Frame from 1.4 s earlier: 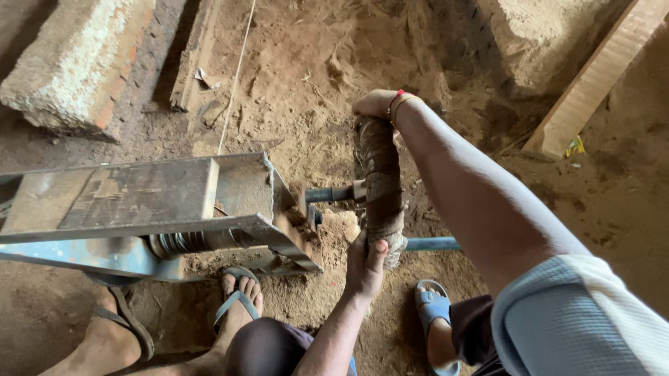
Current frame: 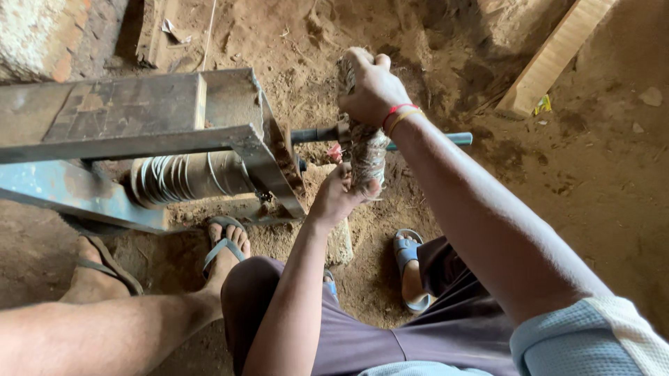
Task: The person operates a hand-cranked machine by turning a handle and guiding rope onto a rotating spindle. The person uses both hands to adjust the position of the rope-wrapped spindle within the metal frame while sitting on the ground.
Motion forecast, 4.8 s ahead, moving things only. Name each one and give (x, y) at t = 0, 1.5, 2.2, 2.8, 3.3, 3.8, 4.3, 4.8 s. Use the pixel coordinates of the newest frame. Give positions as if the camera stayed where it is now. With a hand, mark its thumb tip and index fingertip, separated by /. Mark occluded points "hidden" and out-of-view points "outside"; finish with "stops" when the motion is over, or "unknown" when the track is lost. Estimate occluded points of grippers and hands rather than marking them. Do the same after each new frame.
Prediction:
left hand: (380, 186)/(368, 191) (383, 214)/(367, 187) (365, 208)/(362, 174) (373, 198)/(361, 170) (371, 182)/(357, 170) (367, 172)/(368, 176) (371, 171)/(369, 165) (381, 176)/(364, 146)
right hand: (347, 101)/(348, 53) (335, 90)/(336, 62) (334, 88)/(337, 80) (397, 87)/(410, 81) (391, 66)/(404, 70) (388, 53)/(405, 60) (387, 46)/(402, 51) (387, 40)/(402, 46)

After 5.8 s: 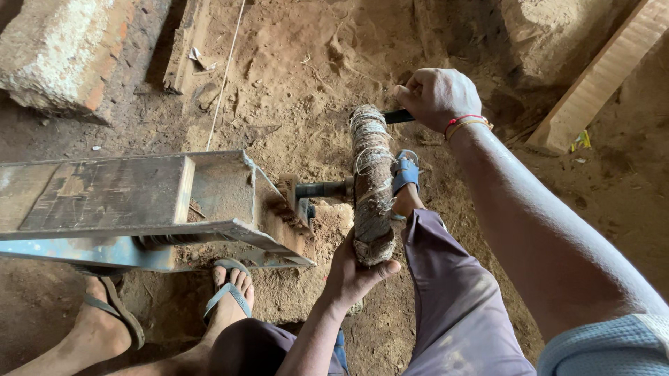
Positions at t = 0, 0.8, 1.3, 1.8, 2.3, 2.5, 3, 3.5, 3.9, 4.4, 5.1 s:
rope-wrapped handwheel with crank handle: (372, 184) (373, 181) (374, 177) (374, 179) (374, 184) (375, 182) (375, 183) (373, 182) (372, 176) (368, 178) (371, 225)
left hand: (395, 270)/(379, 226) (395, 260)/(381, 216) (396, 248)/(382, 214) (393, 241)/(381, 216) (392, 239)/(379, 209) (389, 241)/(377, 206) (395, 247)/(355, 210) (398, 237)/(352, 198) (400, 219)/(353, 180) (395, 203)/(345, 156) (380, 173)/(366, 119)
right hand: (398, 93)/(413, 96) (398, 92)/(410, 94) (396, 88)/(409, 91) (392, 108)/(405, 109) (390, 129)/(397, 120) (392, 129)/(398, 123) (390, 131)/(401, 129) (386, 134)/(401, 135) (383, 141)/(397, 142) (383, 149)/(389, 138) (385, 168)/(388, 144)

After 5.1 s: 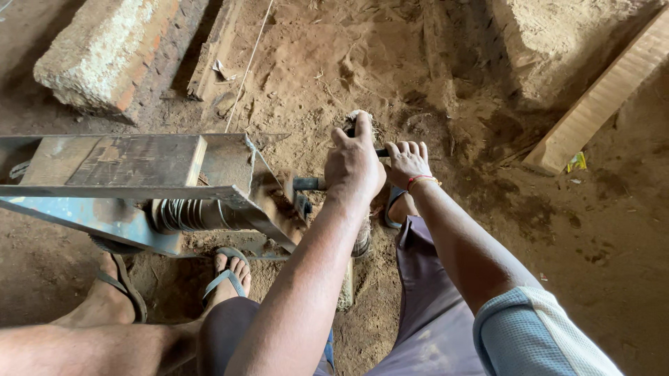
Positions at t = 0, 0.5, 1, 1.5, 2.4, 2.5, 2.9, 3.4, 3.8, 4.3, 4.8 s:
rope-wrapped handwheel with crank handle: (363, 214) (366, 213) (366, 203) (367, 196) (363, 194) (362, 191) (367, 225) (368, 230) (370, 231) (370, 225) (367, 212)
left hand: (370, 161)/(359, 112) (375, 156)/(357, 107) (371, 143)/(358, 110) (369, 134)/(360, 109) (371, 125)/(368, 119) (371, 127)/(366, 117) (381, 158)/(364, 114) (367, 164)/(356, 112) (368, 158)/(357, 113) (370, 153)/(359, 114) (366, 148)/(359, 111)
right hand: (382, 166)/(386, 145) (383, 174)/(390, 151) (380, 178)/(389, 159) (376, 181)/(390, 170) (376, 184)/(390, 180) (375, 183)/(390, 180) (380, 179)/(390, 177) (387, 186)/(389, 180) (381, 196)/(387, 188) (376, 200)/(387, 192) (376, 203)/(389, 198)

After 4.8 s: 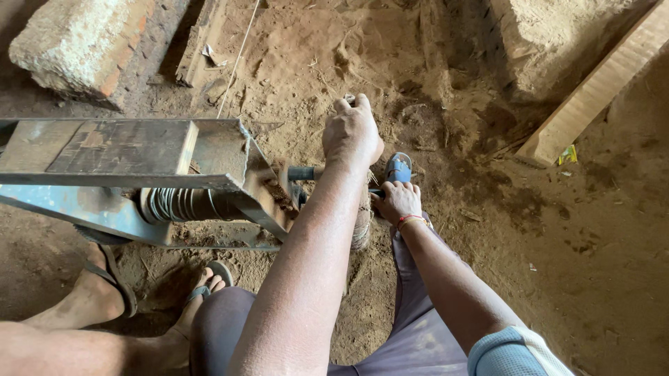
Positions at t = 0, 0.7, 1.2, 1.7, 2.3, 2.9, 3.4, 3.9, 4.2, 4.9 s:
rope-wrapped handwheel with crank handle: (363, 204) (364, 194) (367, 188) (372, 186) (373, 174) (370, 166) (357, 173) (348, 161) (352, 172) (356, 187)
left hand: (363, 138)/(355, 100) (363, 129)/(356, 99) (368, 124)/(357, 98) (373, 126)/(359, 99) (371, 115)/(366, 110) (376, 118)/(366, 117) (375, 114)/(372, 113) (343, 232)/(334, 205) (372, 252)/(343, 197) (370, 255)/(349, 211)
right hand: (371, 195)/(384, 191) (374, 203)/(385, 196) (380, 196)/(385, 185) (360, 239)/(366, 197) (362, 216)/(362, 194) (342, 190)/(381, 131) (335, 167)/(365, 113) (337, 168)/(360, 113) (337, 171)/(358, 119) (339, 163)/(358, 109)

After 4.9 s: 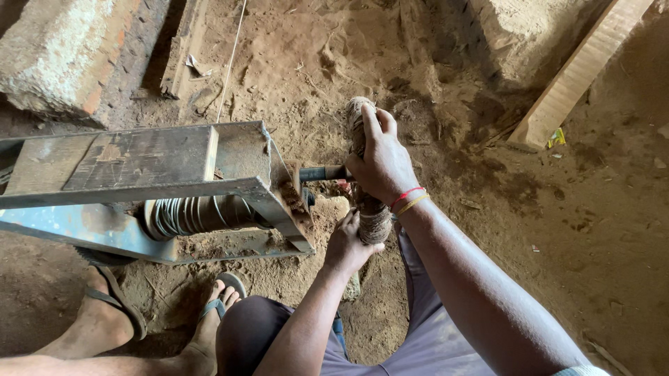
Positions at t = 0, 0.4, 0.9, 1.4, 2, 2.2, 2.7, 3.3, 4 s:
rope-wrapped handwheel with crank handle: (368, 183) (370, 182) (374, 176) (375, 173) (375, 171) (375, 170) (377, 170) (377, 168) (375, 185)
left hand: (385, 250)/(359, 208) (386, 250)/(372, 211) (390, 249)/(374, 213) (394, 247)/(376, 214) (369, 238)/(360, 189) (372, 237)/(365, 189) (375, 223)/(368, 192) (374, 232)/(364, 186) (378, 227)/(363, 189)
right hand: (354, 159)/(369, 103) (354, 148)/(364, 99) (352, 136)/(364, 92) (350, 127)/(362, 89) (350, 126)/(360, 90) (350, 124)/(360, 89) (351, 118)/(349, 96) (351, 118)/(349, 102) (351, 151)/(359, 101)

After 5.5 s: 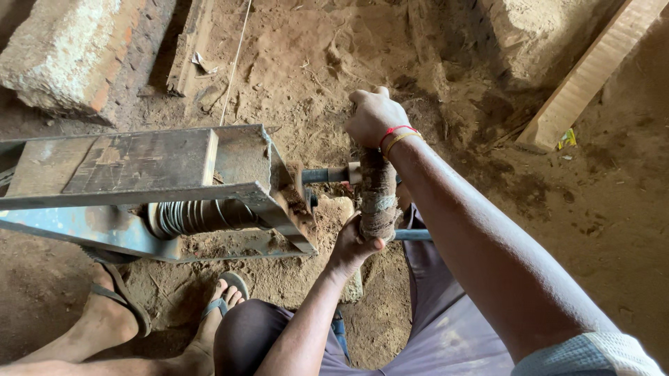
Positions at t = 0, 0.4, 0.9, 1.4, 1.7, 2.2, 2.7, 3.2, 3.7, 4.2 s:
left hand: (379, 247)/(385, 219) (383, 236)/(385, 227) (378, 237)/(385, 220) (383, 231)/(388, 222) (383, 223)/(389, 219) (381, 222)/(386, 221) (378, 212)/(386, 211) (341, 204)/(342, 205) (361, 200)/(372, 197) (354, 198)/(365, 188)
right hand: (352, 125)/(350, 98) (354, 115)/(352, 101) (353, 113)/(350, 103) (354, 111)/(350, 107) (357, 119)/(358, 117) (348, 99)/(366, 59) (361, 141)/(361, 99) (357, 135)/(358, 102) (357, 133)/(356, 100) (354, 128)/(356, 100)

